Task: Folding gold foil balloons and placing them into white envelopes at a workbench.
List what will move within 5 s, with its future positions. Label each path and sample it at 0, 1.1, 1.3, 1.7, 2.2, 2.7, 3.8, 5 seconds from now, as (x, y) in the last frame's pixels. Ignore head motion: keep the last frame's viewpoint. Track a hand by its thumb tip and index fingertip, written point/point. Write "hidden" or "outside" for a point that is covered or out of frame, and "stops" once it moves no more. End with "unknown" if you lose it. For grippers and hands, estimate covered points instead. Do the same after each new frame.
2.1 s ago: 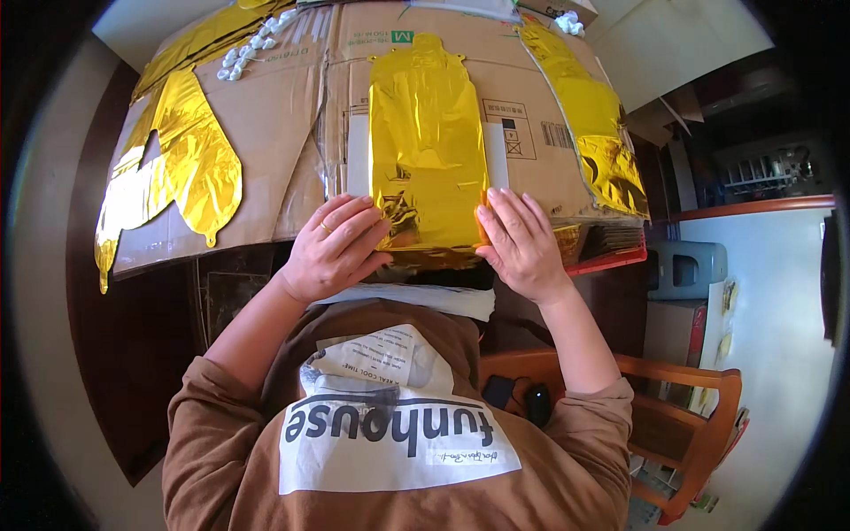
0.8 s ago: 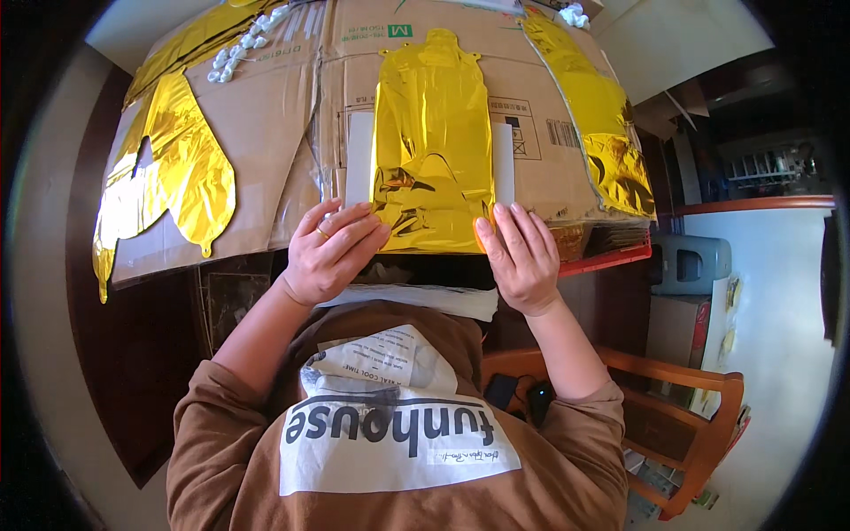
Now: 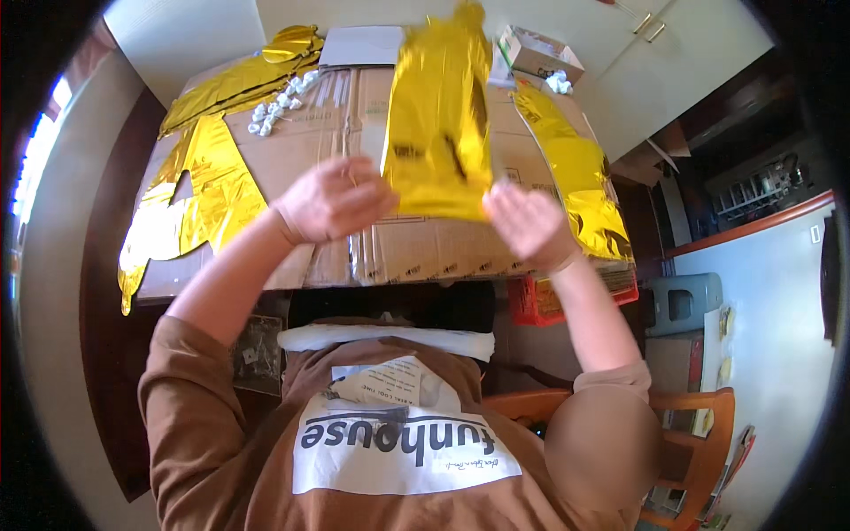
folded gold foil balloon: (440, 117) (433, 173) (437, 174) (435, 176) (432, 165) (432, 165) (433, 166) (437, 201)
white card with hang slot: (437, 162) (432, 197) (432, 197) (432, 197) (432, 197) (432, 197) (604, 158) (433, 272)
left hand: (372, 206)/(390, 194) (381, 160)/(386, 152) (410, 155)/(414, 147) (459, 147)/(464, 142) (434, 200)/(429, 162) (435, 205)/(424, 169) (449, 223)/(431, 174) (414, 252)/(411, 199)
right hand: (502, 209)/(493, 195) (390, 300)/(386, 241) (390, 300)/(387, 241) (391, 300)/(386, 242) (396, 298)/(394, 249) (459, 234)/(462, 208) (661, 162)/(661, 162) (477, 250)/(499, 212)

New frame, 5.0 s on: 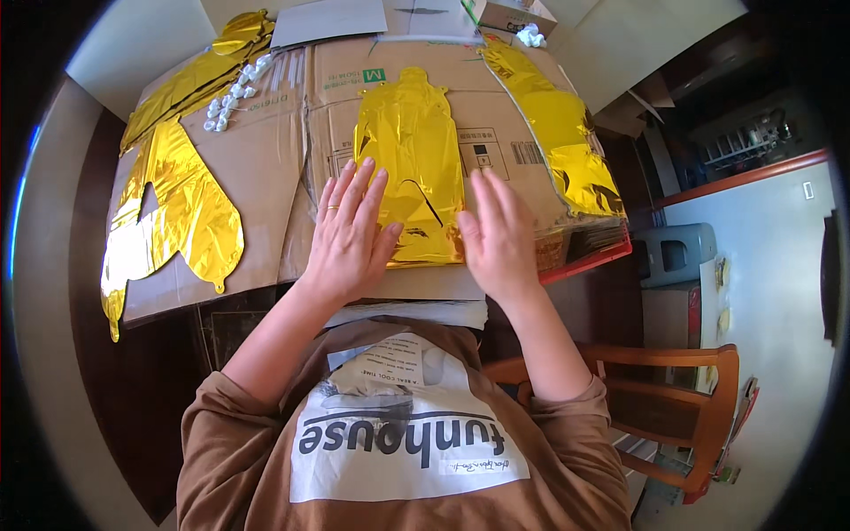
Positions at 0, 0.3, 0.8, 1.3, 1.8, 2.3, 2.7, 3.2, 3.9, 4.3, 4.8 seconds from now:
folded gold foil balloon: (409, 170) (413, 177) (416, 185) (393, 242) (385, 308) (380, 388) (372, 406) (390, 238) (399, 179) (395, 182) (402, 184)
white card with hang slot: (414, 246) (412, 241) (409, 249) (397, 304) (390, 345) (388, 384) (379, 385) (398, 244) (407, 203) stops
left hand: (391, 227)/(380, 171) (392, 252)/(377, 188) (392, 262)/(375, 196) (311, 279)/(313, 271) (345, 309)/(338, 276) (339, 362)/(335, 321) (327, 370)/(312, 335) (338, 205)/(323, 183) (390, 204)/(371, 146) (391, 221)/(361, 152) (415, 208)/(375, 138)
right hand: (458, 218)/(478, 175) (429, 252)/(455, 199) (472, 249)/(477, 241) (452, 305)/(447, 291) (463, 315)/(470, 251) (451, 347)/(446, 319) (452, 337)/(447, 329) (453, 182)/(442, 179) (446, 156)/(468, 120) (420, 189)/(439, 141) (417, 189)/(439, 138)

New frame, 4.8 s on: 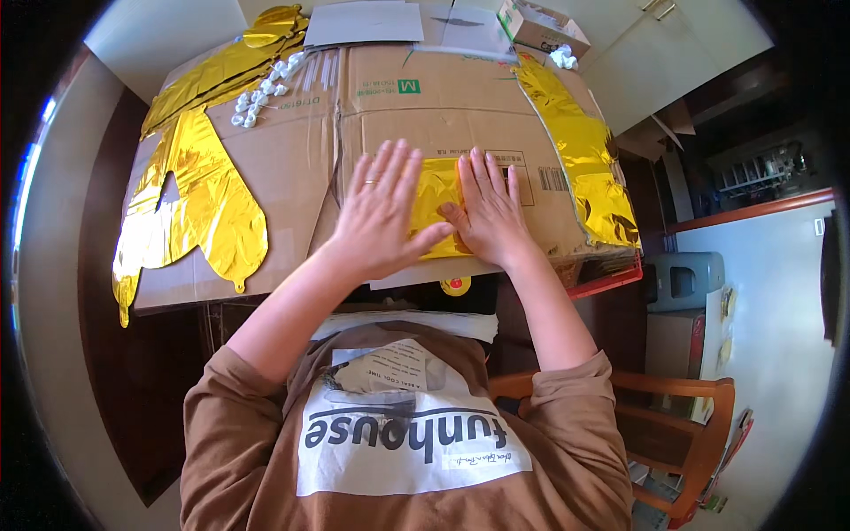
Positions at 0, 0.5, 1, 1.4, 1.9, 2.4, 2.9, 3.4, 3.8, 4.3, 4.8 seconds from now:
folded gold foil balloon: (428, 208) (428, 208) (450, 210) (447, 210) (447, 206) (448, 215) (435, 218) (438, 210) (440, 204) (443, 195) (434, 198)
white card with hang slot: (430, 220) (430, 220) (455, 223) (605, 207) (428, 153) (434, 205) stops
left hand: (442, 228)/(407, 154) (449, 230)/(415, 165) (451, 229)/(417, 163) (448, 230)/(416, 163) (447, 229)/(415, 159) (442, 232)/(415, 166) (415, 211)/(399, 158) (411, 169)/(408, 136) (414, 163)/(402, 146) (404, 152)/(402, 142) (383, 150)/(372, 119)
right hand: (443, 207)/(468, 158) (517, 215)/(525, 215) (524, 248)/(517, 257) (646, 256)/(643, 251) (506, 175)/(510, 174) (518, 185)/(522, 187) (491, 242)/(491, 216) (485, 229)/(483, 209) (485, 241)/(480, 222) (490, 229)/(485, 211) (475, 250)/(469, 218)

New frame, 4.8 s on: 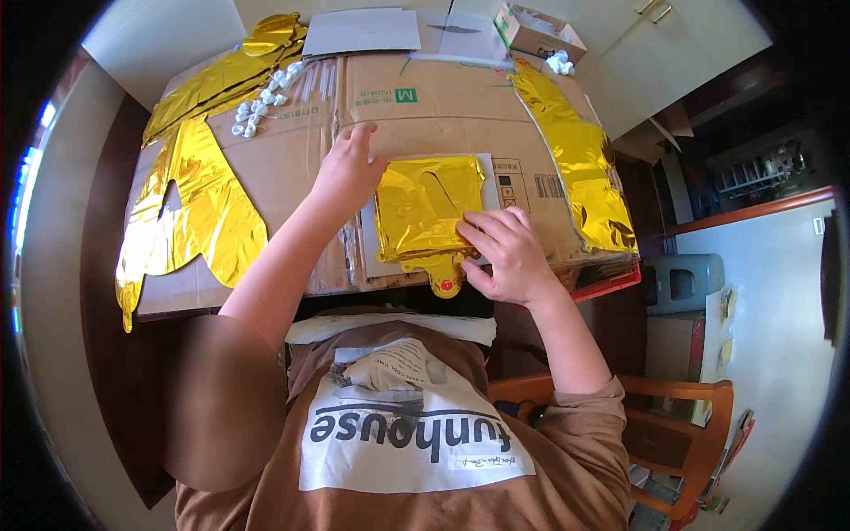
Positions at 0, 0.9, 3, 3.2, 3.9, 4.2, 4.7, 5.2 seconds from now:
folded gold foil balloon: (429, 210) (420, 221) (432, 221) (429, 216) (453, 178) (464, 196) (453, 207) (454, 210)
left hand: (381, 158)/(371, 128) (371, 173)/(368, 156) (379, 184)/(402, 158) (380, 180)/(399, 161) (403, 163)/(419, 166) (416, 191)/(421, 188) (399, 168)/(410, 147) (410, 182)/(425, 152)
right hand: (471, 257)/(465, 226) (450, 240)/(439, 217) (478, 267)/(467, 245) (472, 253)/(468, 232) (525, 117)/(528, 116) (512, 108)/(521, 113) (478, 126)/(480, 124) (506, 222)/(502, 201)

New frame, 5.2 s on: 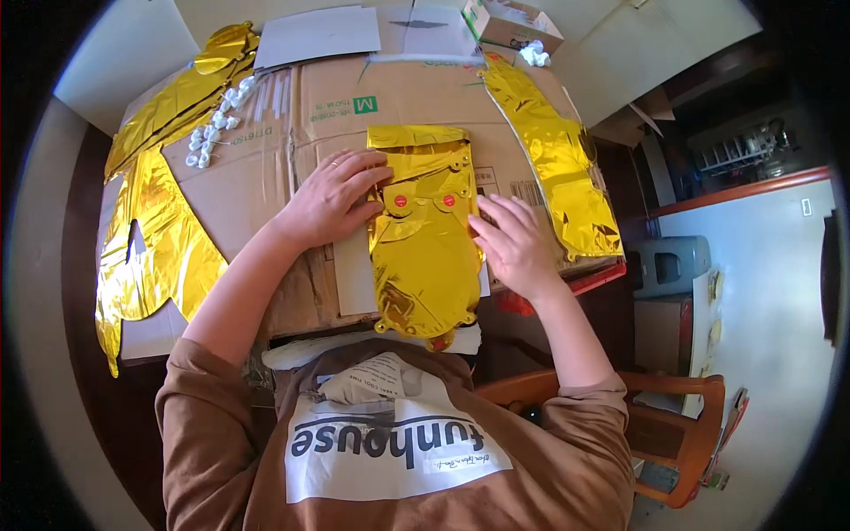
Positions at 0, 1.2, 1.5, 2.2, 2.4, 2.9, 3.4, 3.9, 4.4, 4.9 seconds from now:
left hand: (375, 203)/(388, 169) (374, 192)/(383, 164) (368, 188)/(374, 169) (366, 196)/(377, 169) (366, 196)/(376, 171) (367, 194)/(374, 178) (376, 138)/(364, 105) (387, 139)/(386, 115) (461, 246)/(476, 202) (444, 318)/(459, 272)
right hand: (481, 236)/(476, 215) (470, 218)/(467, 197) (463, 214)/(461, 197) (468, 204)/(468, 192) (487, 165)/(483, 157) (446, 139)/(445, 130) (449, 149)/(451, 139) (449, 152)/(450, 154) (444, 149)/(447, 151) (440, 152)/(443, 149)

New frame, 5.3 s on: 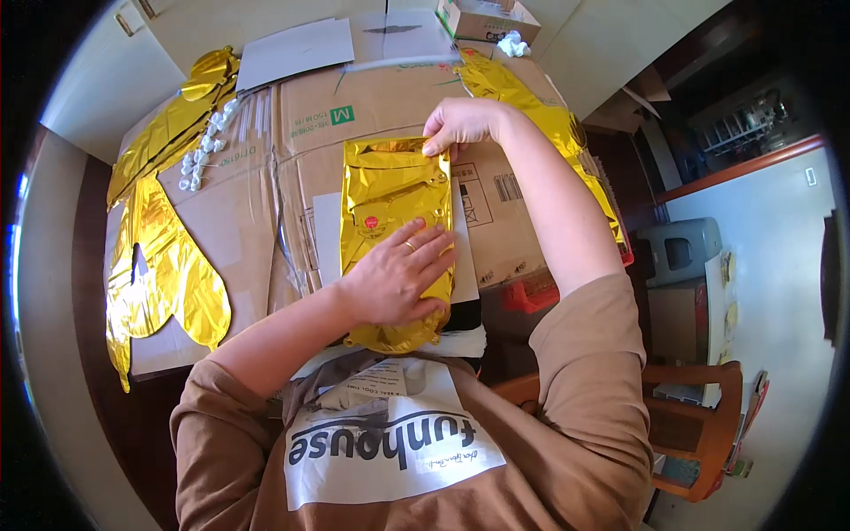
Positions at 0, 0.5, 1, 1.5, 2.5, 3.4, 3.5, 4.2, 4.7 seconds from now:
folded gold foil balloon: (396, 239) (395, 243) (392, 246) (398, 246) (385, 223) (388, 192) (386, 194) (384, 204) (376, 201)
left hand: (441, 299)/(454, 249) (412, 192)/(417, 168) (392, 180)/(394, 146) (407, 199)/(419, 171) (334, 181)/(331, 144) (360, 177)/(366, 172) (357, 177)/(365, 172) (359, 177)/(371, 161) (350, 170)/(361, 158)
right hand: (422, 154)/(430, 155) (423, 154)/(429, 154) (432, 149)/(430, 150) (430, 151)/(431, 152) (426, 119)/(423, 118) (439, 92)/(436, 87) (440, 95)/(437, 89) (432, 94)/(428, 93) (430, 163)/(419, 173)

